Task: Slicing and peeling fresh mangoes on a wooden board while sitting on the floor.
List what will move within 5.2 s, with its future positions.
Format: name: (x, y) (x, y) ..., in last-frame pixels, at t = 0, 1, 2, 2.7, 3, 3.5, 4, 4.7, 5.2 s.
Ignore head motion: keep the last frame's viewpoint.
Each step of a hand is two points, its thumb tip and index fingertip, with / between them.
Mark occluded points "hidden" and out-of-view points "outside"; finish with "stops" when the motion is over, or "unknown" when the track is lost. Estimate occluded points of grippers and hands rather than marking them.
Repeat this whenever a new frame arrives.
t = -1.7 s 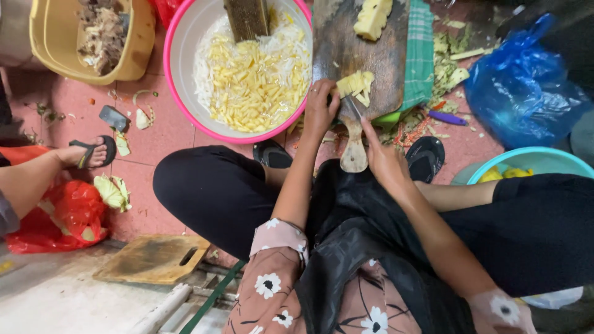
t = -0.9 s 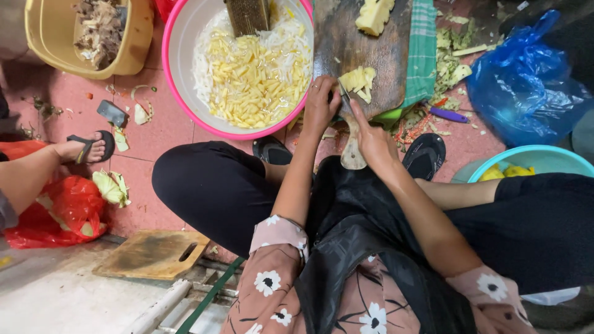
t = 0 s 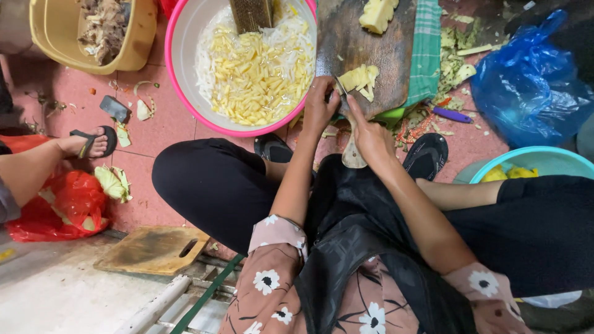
kitchen knife with yellow handle: (350, 102) (336, 111) (336, 104) (403, 118) (440, 92) (465, 98) (447, 98) (390, 90) (396, 67)
partly sliced yellow fruit piece: (357, 80) (297, 82) hidden hidden hidden hidden hidden hidden hidden
peeled yellow fruit wedge: (378, 13) (378, 13) (378, 13) (378, 13) (378, 13) (382, 4) (373, 32) (373, 69) (384, 64)
left hand: (338, 92)/(335, 83) (271, 75)/(259, 66) (300, 143)/(297, 137) (297, 129)/(292, 120) (302, 128)/(294, 120) (370, 8)/outside (373, 40)/(356, 21) (370, 83)/(357, 54) (382, 80)/(381, 50)
right hand: (361, 124)/(349, 96) (330, 123)/(340, 102) (336, 120)/(349, 86) (398, 140)/(428, 103) (425, 118)/(466, 85) (453, 121)/(493, 93) (432, 118)/(471, 89) (390, 111)/(394, 85) (396, 86)/(404, 91)

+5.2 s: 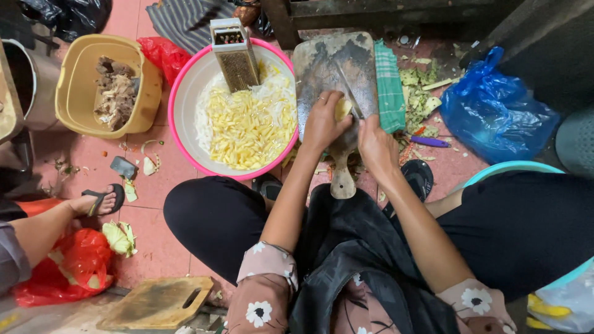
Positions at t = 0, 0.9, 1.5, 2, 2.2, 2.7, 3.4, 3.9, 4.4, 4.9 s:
kitchen knife with yellow handle: (357, 109) (362, 116) (355, 113) (353, 113) (352, 113) (352, 112) (362, 146) (375, 135) (384, 135) (365, 144)
peeled yellow fruit wedge: (343, 109) (343, 108) (343, 108) (343, 109) (343, 109) (346, 109) (343, 109) (333, 115) (331, 118) (329, 108)
pale yellow fruit core strip: hidden hidden hidden hidden hidden hidden hidden (374, 93) (449, 121) (449, 121)
left hand: (348, 121)/(342, 97) (351, 119)/(343, 100) (348, 116)/(340, 100) (346, 116)/(339, 101) (347, 116)/(339, 102) (351, 112)/(346, 101) (347, 116)/(342, 100) (329, 122)/(320, 107) (317, 114)/(312, 118) (323, 105)/(315, 102)
right hand: (360, 125)/(369, 129) (361, 117)/(364, 123) (355, 118)/(364, 116) (357, 116)/(359, 118) (360, 117)/(359, 118) (359, 120)/(360, 121) (364, 153)/(370, 149) (377, 141)/(382, 145) (381, 141)/(384, 144) (364, 153)/(370, 155)

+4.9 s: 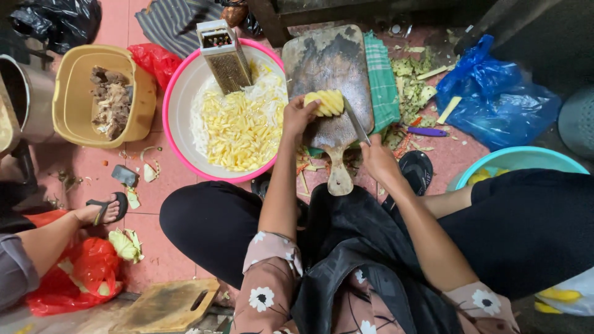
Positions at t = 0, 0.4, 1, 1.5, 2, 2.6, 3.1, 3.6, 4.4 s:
kitchen knife with yellow handle: (363, 136) (361, 136) (353, 124) (350, 125) (341, 107) (363, 144) (351, 129) (342, 116) (349, 135)
left hand: (319, 100)/(312, 99) (322, 107)/(316, 94) (331, 127)/(324, 97) (332, 129)/(324, 92) (332, 130)/(325, 96) (333, 128)/(324, 94) (331, 125)/(325, 94) (330, 125)/(323, 95) (328, 114)/(318, 106)
right hand: (362, 146)/(369, 147) (361, 148)/(366, 139) (358, 144)/(355, 119) (355, 146)/(352, 119) (347, 125)/(340, 99) (369, 162)/(361, 135) (358, 153)/(349, 127) (345, 129)/(336, 104) (357, 161)/(349, 133)

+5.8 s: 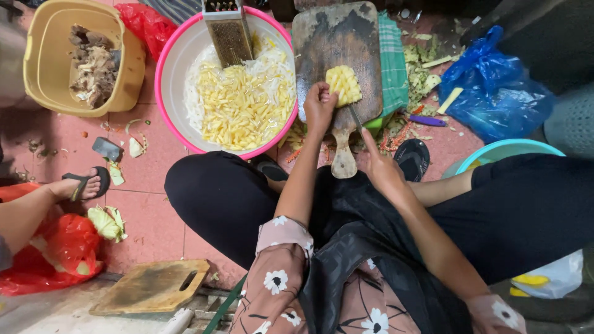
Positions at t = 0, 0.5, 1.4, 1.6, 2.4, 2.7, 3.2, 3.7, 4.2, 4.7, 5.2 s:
kitchen knife with yellow handle: (361, 130) (352, 114) (352, 118) (363, 136) (347, 111) (342, 100) (346, 103) (419, 138) (413, 113) (376, 109) (365, 87)
left hand: (337, 95)/(328, 89) (336, 98)/(328, 90) (335, 99)/(328, 92) (334, 97)/(328, 92) (338, 99)/(330, 92) (337, 99)/(329, 93) (338, 98)/(330, 90) (339, 89)/(346, 80) (338, 101)/(336, 72) (352, 95)/(341, 72) (354, 96)/(343, 75)
right hand: (370, 158)/(363, 130) (359, 142)/(352, 113) (360, 147)/(354, 118) (369, 160)/(364, 133) (355, 140)/(347, 109) (349, 127)/(340, 96) (354, 127)/(346, 97) (416, 156)/(418, 120) (410, 139)/(415, 107) (379, 136)/(376, 107) (370, 110)/(364, 82)

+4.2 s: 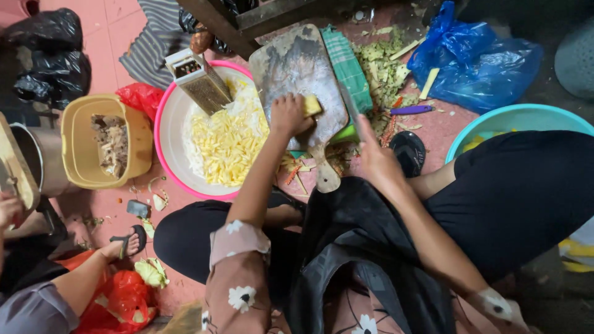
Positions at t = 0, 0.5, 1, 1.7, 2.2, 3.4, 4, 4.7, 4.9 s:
kitchen knife with yellow handle: (358, 123) (331, 126) (316, 109) (327, 127) (312, 112) (323, 132) (314, 127) (322, 135) (313, 130)
left hand: (309, 121)/(299, 96) (316, 115)/(300, 97) (317, 115)/(301, 99) (316, 117)/(298, 99) (313, 119)/(300, 102) (308, 121)/(292, 106) (304, 125)/(292, 112) stops
right hand: (364, 148)/(359, 117) (342, 150)/(329, 124) (328, 128)/(313, 104) (340, 150)/(326, 127) (324, 133)/(308, 109) (333, 153)/(319, 127) (330, 152)/(313, 127) (336, 158)/(321, 133) (329, 155)/(313, 131)

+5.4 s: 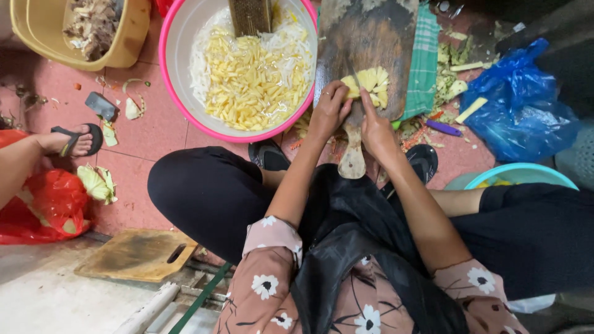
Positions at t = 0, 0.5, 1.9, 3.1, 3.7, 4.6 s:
kitchen knife with yellow handle: (363, 93) (368, 113) (358, 118) (399, 129) (340, 98) (381, 86)
left hand: (352, 101)/(349, 91) (348, 102)/(345, 91) (347, 102)/(346, 94) (349, 141)/(339, 140) (206, 136)/(197, 130) (270, 122)/(257, 130)
right hand: (366, 122)/(361, 94) (373, 146)/(371, 116) (365, 149)/(360, 119) (388, 142)/(407, 121) (336, 104)/(341, 97) (375, 106)/(393, 80)

